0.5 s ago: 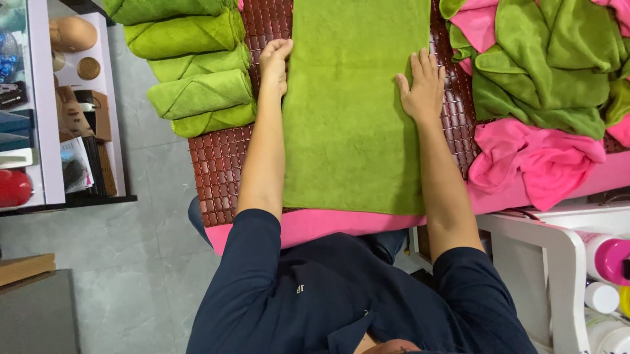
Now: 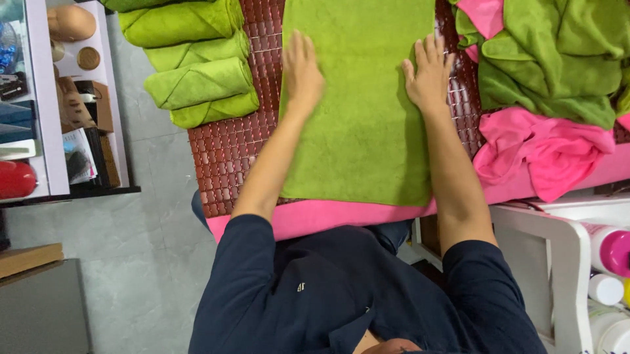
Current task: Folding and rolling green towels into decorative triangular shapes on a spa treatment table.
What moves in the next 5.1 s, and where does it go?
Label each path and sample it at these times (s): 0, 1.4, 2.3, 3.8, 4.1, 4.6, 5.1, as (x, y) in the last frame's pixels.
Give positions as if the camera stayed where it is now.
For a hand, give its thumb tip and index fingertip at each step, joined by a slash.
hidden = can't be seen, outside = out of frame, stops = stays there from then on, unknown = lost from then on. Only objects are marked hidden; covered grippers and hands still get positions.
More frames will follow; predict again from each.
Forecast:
green towel: (358, 93) (358, 93) (350, 104) (331, 48) (328, 48) (327, 49) (322, 53)
left hand: (311, 57)/(298, 35) (305, 195)/(294, 163) (285, 204)/(285, 203) (279, 183)/(278, 180) (276, 194)/(278, 195) (269, 188)/(262, 198) (272, 190)/(268, 196)
right hand: (404, 60)/(418, 41) (418, 124)/(438, 102) (429, 197)/(433, 199) (300, 40)/(298, 38) (290, 44)/(289, 43) (286, 47)/(289, 49) (286, 78)/(288, 78)

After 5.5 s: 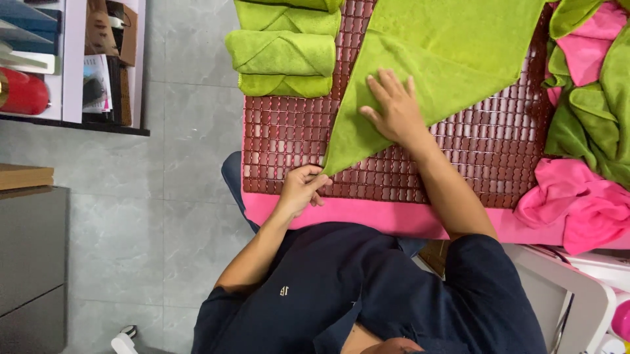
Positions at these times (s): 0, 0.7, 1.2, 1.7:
green towel: (436, 61) (432, 66) (420, 87) (423, 87)
left hand: (326, 177)/(325, 173) (319, 172)/(320, 177) (294, 190)/(294, 195) (290, 193)/(286, 203)
right hand: (361, 106)/(368, 76) (477, 93)/(475, 102) (462, 118)/(467, 126) (334, 125)/(343, 78)

